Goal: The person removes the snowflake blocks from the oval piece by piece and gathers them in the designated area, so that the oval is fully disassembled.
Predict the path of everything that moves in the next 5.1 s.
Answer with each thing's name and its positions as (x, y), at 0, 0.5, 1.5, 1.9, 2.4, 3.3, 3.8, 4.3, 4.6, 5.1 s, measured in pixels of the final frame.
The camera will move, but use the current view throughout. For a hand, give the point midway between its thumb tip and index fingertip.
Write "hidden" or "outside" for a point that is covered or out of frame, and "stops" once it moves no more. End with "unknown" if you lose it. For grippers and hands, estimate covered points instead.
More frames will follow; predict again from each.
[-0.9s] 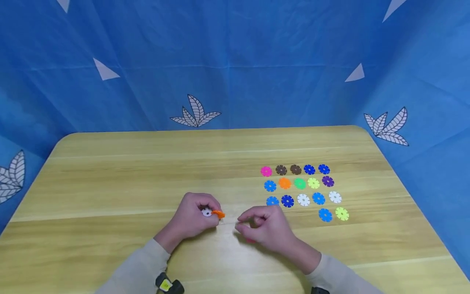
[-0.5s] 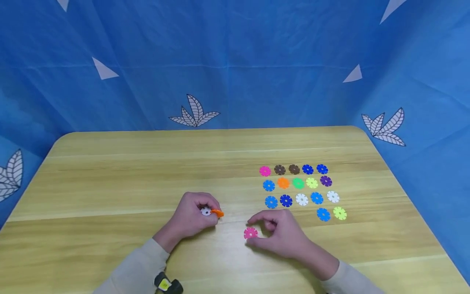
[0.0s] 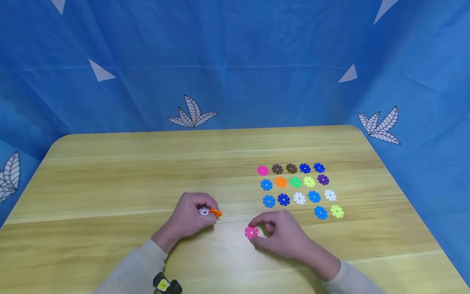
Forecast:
pink snowflake block: (251, 233) (282, 231) (303, 215) stops
orange snowflake block: (216, 212) (219, 211) (222, 205) (226, 206) (231, 210) (237, 215) (239, 215) (252, 217) (269, 218) (288, 217)
white snowflake block: (204, 211) (207, 210) (212, 207) (215, 205) (220, 211) (226, 215) (226, 217) (223, 214) (224, 215) (228, 216)
left hand: (218, 215) (222, 212) (223, 208) (222, 208) (227, 212) (232, 218) (229, 219) (229, 217) (231, 218) (235, 220)
right hand: (253, 234) (282, 231) (301, 214) (277, 223) (249, 221) (238, 218) (243, 216) (254, 220) (270, 220) (289, 219)

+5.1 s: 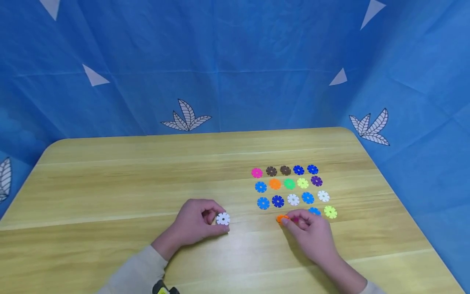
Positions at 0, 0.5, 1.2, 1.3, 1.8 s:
white snowflake block: (222, 219) (225, 215) (243, 221) (248, 222) hidden
left hand: (229, 222) (232, 219) (249, 223) (254, 225) unknown
right hand: (283, 220) (284, 216) (295, 208) (301, 206) unknown

